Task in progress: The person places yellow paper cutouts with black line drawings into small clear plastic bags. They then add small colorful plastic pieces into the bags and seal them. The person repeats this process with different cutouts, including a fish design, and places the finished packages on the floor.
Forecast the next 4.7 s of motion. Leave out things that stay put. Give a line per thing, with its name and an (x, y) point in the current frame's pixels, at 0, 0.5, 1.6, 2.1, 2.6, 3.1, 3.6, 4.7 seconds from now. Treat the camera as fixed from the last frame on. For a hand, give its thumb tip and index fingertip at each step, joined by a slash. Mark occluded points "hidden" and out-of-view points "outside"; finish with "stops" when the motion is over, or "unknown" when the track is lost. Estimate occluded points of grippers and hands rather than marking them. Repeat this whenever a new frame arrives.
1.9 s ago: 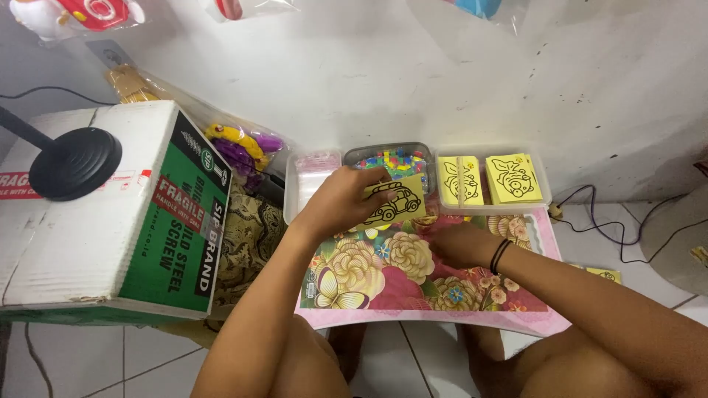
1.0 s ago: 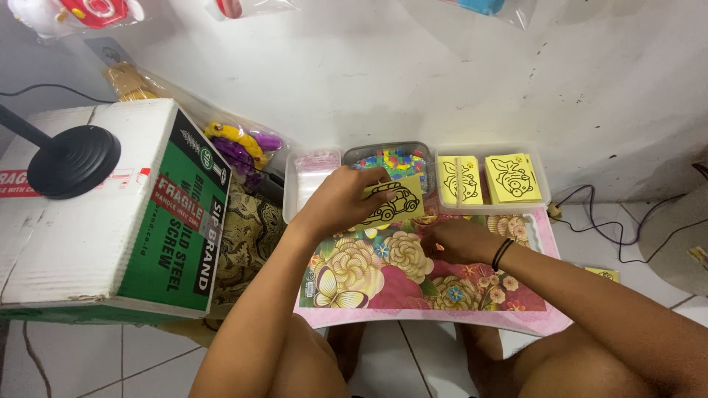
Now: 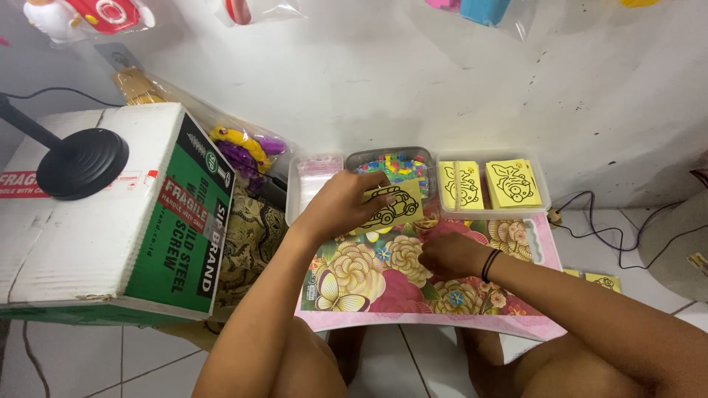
yellow car drawing card in a clear plastic bag: (387, 207) (386, 208) (389, 208) (388, 206) (387, 207) (386, 209) (392, 212) (403, 233)
left hand: (383, 201)/(384, 191) (382, 203)/(383, 194) (384, 202)/(385, 195) (385, 201)/(385, 194) (383, 200)/(385, 195) (383, 203)/(383, 195) (388, 204)/(387, 197) (401, 218)/(402, 218)
right hand: (431, 282)/(433, 264) (420, 274)/(427, 272) (426, 263)/(426, 262) (432, 259)/(431, 255) (425, 263)/(422, 261) (426, 260)/(428, 263) (425, 245)/(425, 244) (460, 200)/(449, 193)

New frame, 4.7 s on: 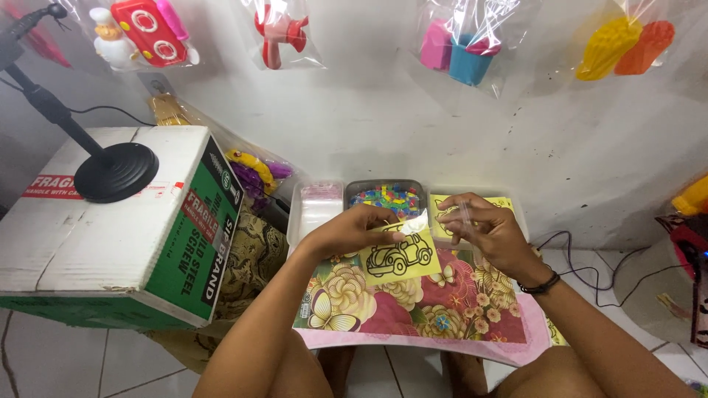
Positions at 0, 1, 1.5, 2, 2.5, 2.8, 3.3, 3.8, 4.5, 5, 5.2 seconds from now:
yellow car drawing card in a clear plastic bag: (399, 252) (396, 238) (404, 242) (404, 243) (405, 246) (403, 246) (401, 243) (399, 243) (394, 242) (394, 243) (390, 232)
left hand: (398, 238)/(398, 238) (395, 228)/(394, 226) (401, 256)/(402, 220) (402, 261)/(405, 227) (404, 264)/(408, 231) (404, 263)/(408, 231) (401, 258)/(404, 228) (400, 258)/(403, 228) (396, 257)/(398, 228) (394, 257)/(398, 227) (388, 248)/(390, 217)
right hand: (449, 225)/(440, 219) (449, 233)/(448, 229) (445, 238)/(444, 234) (446, 243)/(446, 237) (444, 255)/(443, 249) (442, 254)/(439, 246) (445, 249)/(442, 243) (439, 246)/(429, 251) (436, 245)/(427, 255) (436, 244)/(424, 253) (447, 225)/(432, 217)

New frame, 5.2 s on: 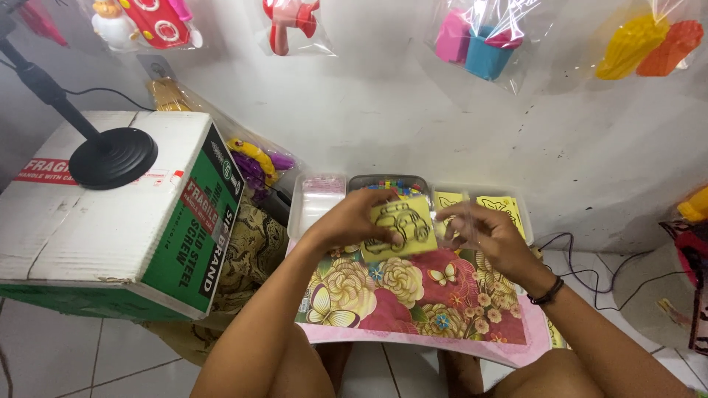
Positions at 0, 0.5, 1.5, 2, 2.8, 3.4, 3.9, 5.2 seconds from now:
yellow car drawing card in a clear plastic bag: (398, 229) (377, 194) (373, 204) (371, 206) (373, 220) (380, 226) (398, 234) (408, 242)
bunch of small colorful plastic pieces: hidden hidden hidden hidden (438, 209) (454, 213) (415, 225) (414, 232)
left hand: (396, 245)/(398, 213) (379, 212)/(373, 178) (368, 218)/(369, 190) (365, 222)/(365, 193) (370, 235)/(372, 200) (378, 239)/(378, 209) (400, 233)/(398, 215) (400, 236)/(403, 222)
right hand: (457, 224)/(441, 214) (435, 231)/(429, 208) (399, 230)/(401, 222) (388, 231)/(394, 234) (434, 214)/(435, 199) (452, 211)/(454, 203) (430, 223)/(435, 215) (428, 232)/(431, 236)

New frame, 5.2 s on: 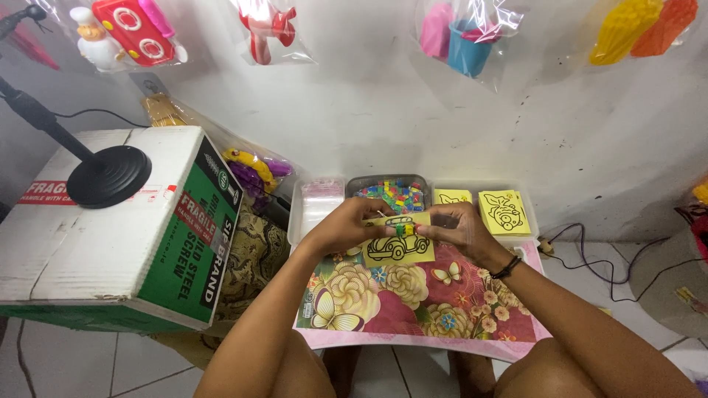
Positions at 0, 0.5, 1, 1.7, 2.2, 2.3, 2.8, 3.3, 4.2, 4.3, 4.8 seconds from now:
yellow car drawing card in a clear plastic bag: (398, 240) (399, 238) (399, 248) (400, 247) (400, 247) (399, 248) (398, 245) (398, 242) (394, 200) (398, 203) (402, 210)
bunch of small colorful plastic pieces: (404, 230) (402, 227) (403, 235) (403, 233) (406, 235) (403, 237) (403, 235) (401, 236) (389, 201) (391, 207) (403, 222)
left hand: (389, 234)/(392, 220) (388, 234)/(394, 220) (388, 242)/(394, 227) (389, 239)/(393, 226) (389, 239)/(393, 224) (388, 239)/(392, 225) (387, 239)/(392, 225) (389, 238)/(391, 222) (384, 206)/(379, 196) (388, 208)/(386, 196) (407, 227)/(402, 206)
right hand: (417, 229)/(421, 233) (413, 229)/(423, 228) (411, 230)/(409, 218) (412, 231)/(412, 219) (413, 231)/(411, 216) (426, 230)/(418, 221) (418, 238)/(412, 232) (420, 233)/(414, 226) (428, 211)/(420, 205) (428, 212)/(423, 212) (427, 216)/(425, 214)

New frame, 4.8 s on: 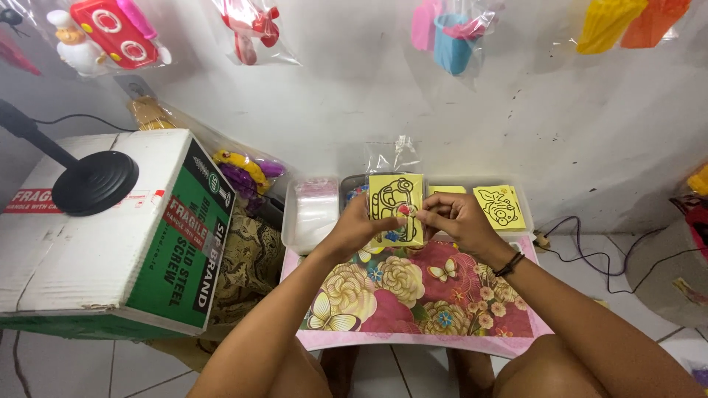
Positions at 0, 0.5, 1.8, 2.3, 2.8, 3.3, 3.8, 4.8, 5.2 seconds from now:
yellow car drawing card in a clear plastic bag: (396, 209) (392, 206) (397, 211) (398, 214) (400, 218) (400, 218) (400, 222) (399, 233) (400, 231)
bunch of small colorful plastic pieces: (398, 221) (394, 219) (400, 224) (401, 226) (403, 231) (403, 231) (403, 237) (403, 245) (404, 243)
left hand: (401, 225)/(397, 205) (397, 220)/(394, 200) (401, 228)/(399, 209) (399, 229)/(398, 211) (400, 235)/(401, 214) (402, 233)/(402, 214) (402, 239)/(402, 223) (376, 205)/(362, 159) (376, 209)/(365, 166)
right hand: (422, 214)/(419, 212) (423, 219)/(415, 206) (422, 230)/(415, 200) (420, 233)/(417, 191) (427, 226)/(423, 183) (416, 234)/(410, 188) (425, 212)/(429, 171) (422, 220)/(434, 162) (424, 217)/(437, 160)

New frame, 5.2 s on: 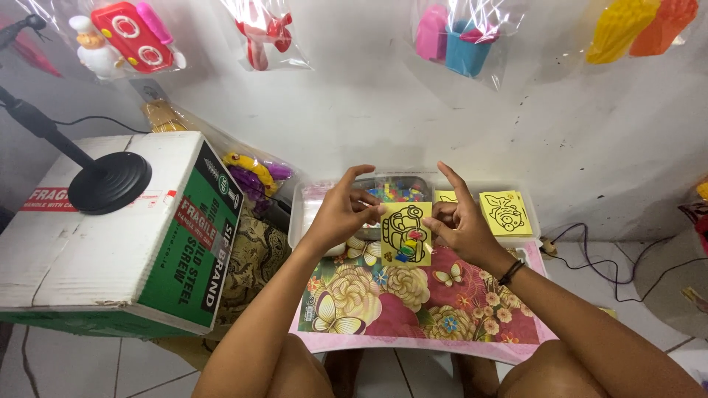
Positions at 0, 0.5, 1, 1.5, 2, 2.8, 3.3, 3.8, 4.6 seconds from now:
left hand: (382, 211)/(372, 169) (384, 239)/(382, 185) (386, 234)/(384, 181) (387, 235)/(386, 182) (386, 232)/(386, 183) (381, 200)/(384, 185) (380, 200)/(386, 191) (377, 204)/(378, 201) (381, 202)/(387, 189)
right hand: (430, 220)/(444, 164) (431, 219)/(447, 162) (433, 216)/(451, 160) (435, 214)/(453, 158) (434, 215)/(451, 158) (432, 217)/(427, 182) (430, 216)/(419, 193) (430, 215)/(424, 208) (432, 216)/(432, 225)

